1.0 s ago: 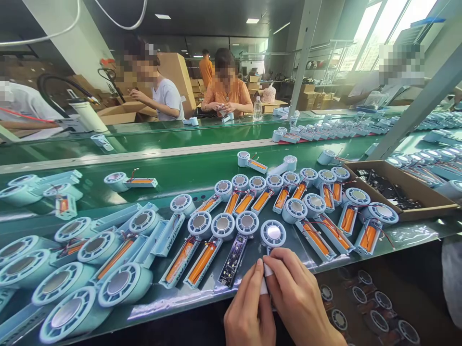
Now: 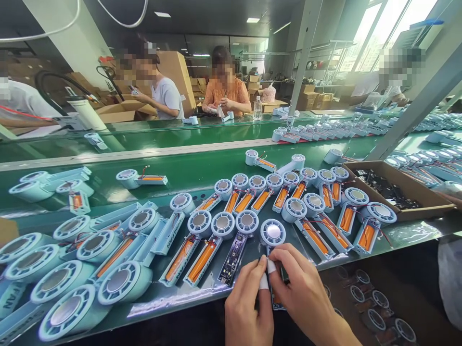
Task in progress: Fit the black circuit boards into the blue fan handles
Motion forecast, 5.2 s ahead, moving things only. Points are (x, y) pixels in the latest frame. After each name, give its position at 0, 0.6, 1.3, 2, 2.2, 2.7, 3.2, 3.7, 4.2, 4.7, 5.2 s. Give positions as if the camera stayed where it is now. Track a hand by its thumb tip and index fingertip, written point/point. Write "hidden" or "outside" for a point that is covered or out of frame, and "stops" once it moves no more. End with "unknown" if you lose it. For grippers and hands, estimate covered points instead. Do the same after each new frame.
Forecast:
blue fan with orange battery: (274, 246) (276, 258) (275, 252) (277, 265) (273, 265) (263, 260) (270, 263) (275, 262) (260, 260) (263, 266) (258, 254)
black circuit board: (261, 279) (276, 288) (296, 300) (303, 262) (300, 258) (282, 290) (291, 303) (301, 301) (283, 285) (287, 279) (268, 271)
left hand: (258, 279)/(269, 259) (264, 280)/(275, 265) (256, 276)/(269, 257) (282, 267)/(278, 252) (270, 264)/(271, 253) (264, 259)/(264, 251) (266, 256)/(268, 249) (277, 271)/(267, 247) (256, 274)/(245, 255) (257, 268)/(251, 250) (258, 267)/(246, 250)
right hand: (274, 263)/(268, 266) (275, 263)/(271, 262) (282, 262)/(274, 255) (299, 265)/(296, 253) (298, 263)/(294, 252) (280, 293)/(278, 304) (277, 275)/(284, 318) (292, 273)/(297, 317) (281, 294)/(275, 286) (287, 290)/(280, 266) (278, 291)/(268, 262)

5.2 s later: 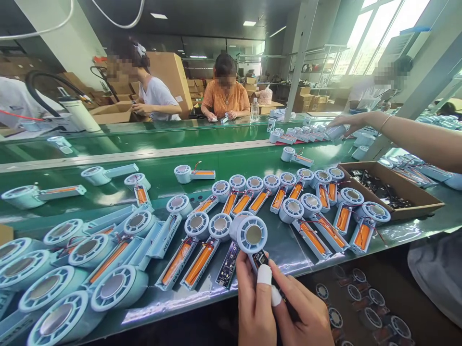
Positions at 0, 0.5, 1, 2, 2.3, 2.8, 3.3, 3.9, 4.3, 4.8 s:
blue fan with orange battery: (256, 256) (256, 253) (259, 255) (265, 248) (272, 246) (276, 240) stops
black circuit board: (266, 273) (267, 277) (269, 282) (273, 274) (277, 269) (282, 252) stops
blue fan with fitted black board: (232, 249) (232, 249) (232, 249) (232, 249) (232, 249) (240, 241) (239, 241) (239, 244) (243, 249) (244, 247)
left hand: (256, 269)/(244, 251) (253, 263)/(245, 249) (255, 256)/(252, 246) (256, 250)/(253, 244) (263, 246)/(264, 241) (242, 269)/(239, 253) (235, 272)/(238, 258) (237, 269)/(239, 257) (238, 275)/(239, 250) (240, 271)/(240, 249)
right hand: (276, 292)/(266, 263) (288, 300)/(277, 258) (285, 299)/(268, 254) (277, 296)/(268, 250) (281, 288)/(276, 249) (290, 269)/(283, 242) (282, 274)/(274, 249) (280, 269)/(274, 247) (282, 270)/(277, 240) (280, 268)/(273, 241)

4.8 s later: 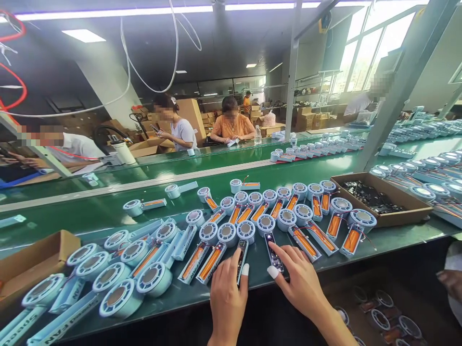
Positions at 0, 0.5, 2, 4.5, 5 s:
blue fan with orange battery: (271, 241) (270, 248) (269, 230) (280, 167) (290, 165)
black circuit board: (274, 254) (274, 259) (272, 241) (282, 172) (293, 169)
blue fan with fitted black board: (243, 246) (243, 248) (243, 243) (283, 171) (290, 169)
blue fan with orange battery: (243, 185) (243, 185) (243, 185) (243, 185) (255, 167)
right hand: (276, 267)/(269, 244) (275, 267)/(270, 244) (272, 271)/(268, 242) (286, 175)/(287, 172) (269, 183)/(268, 180)

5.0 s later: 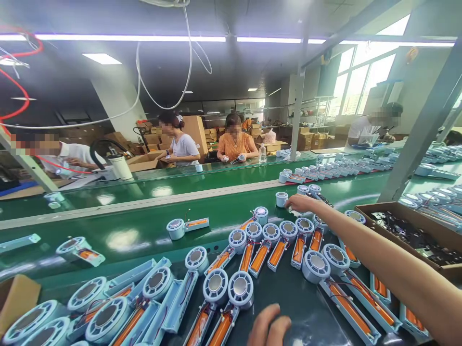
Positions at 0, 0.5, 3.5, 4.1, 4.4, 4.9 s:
blue fan with orange battery: (287, 201) (337, 253) (315, 300) stops
blue fan with orange battery: (255, 218) (266, 216) (288, 333) (288, 345) outside (283, 345)
black circuit board: hidden hidden (251, 345) outside outside (249, 343)
right hand: (285, 209)/(283, 205) (324, 264)/(303, 259) (287, 318)/(281, 331) (286, 326)/(281, 342) (284, 330)/(279, 344) (292, 329)/(288, 342)

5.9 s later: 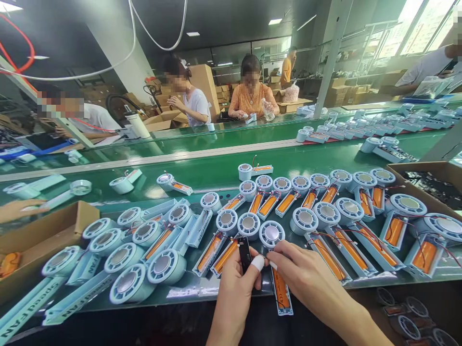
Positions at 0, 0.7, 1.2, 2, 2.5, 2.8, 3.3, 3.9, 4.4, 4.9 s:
blue fan with orange battery: (276, 261) (276, 263) (277, 263) (276, 260) (275, 258) (275, 256) (272, 255) (276, 265) (276, 268) (269, 269)
black circuit board: (245, 256) (250, 263) (247, 263) (243, 282) (252, 266) (259, 268) (259, 268) (261, 274) (255, 268) (250, 264)
left hand: (263, 255)/(260, 259) (267, 264)/(264, 261) (253, 268)/(243, 249) (257, 277)/(255, 281) (253, 272)/(253, 260) (260, 274)/(268, 280) (253, 279)/(260, 268) (257, 277)/(267, 290) (253, 273)/(258, 263) (247, 266)/(243, 255)
right hand: (279, 261)/(271, 267) (280, 269)/(266, 269) (279, 265)/(268, 268) (281, 266)/(269, 264) (280, 265)/(269, 272) (277, 267)/(275, 279) (274, 269)/(271, 281) (273, 269)/(262, 273) (284, 256)/(273, 260) (295, 291)/(280, 300)

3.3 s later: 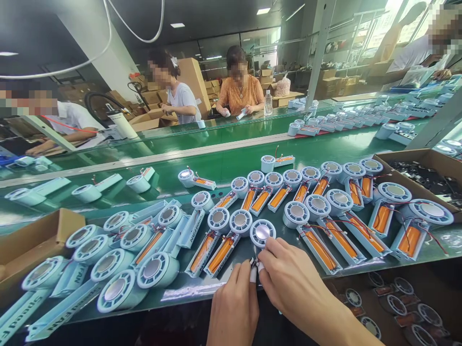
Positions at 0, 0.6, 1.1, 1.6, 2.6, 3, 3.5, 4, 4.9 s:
blue fan with orange battery: (266, 251) (269, 260) (269, 263) (263, 265) (265, 263) stops
black circuit board: (253, 264) (254, 270) (249, 264) (244, 261) (246, 264) (243, 270) stops
left hand: (247, 276)/(254, 264) (251, 273)/(261, 285) (247, 269)/(253, 259) (240, 263)/(237, 252) (246, 268)/(245, 263) (245, 272)/(248, 261) (245, 271)/(248, 259) (246, 272)/(247, 263) (247, 271)/(245, 264)
right hand: (267, 264)/(265, 277) (266, 264)/(255, 269) (276, 251)/(266, 255) (288, 284)/(274, 294) (261, 256)/(255, 263) (262, 254)/(256, 267) (262, 256)/(257, 266) (262, 256)/(256, 266) (264, 260)/(258, 270)

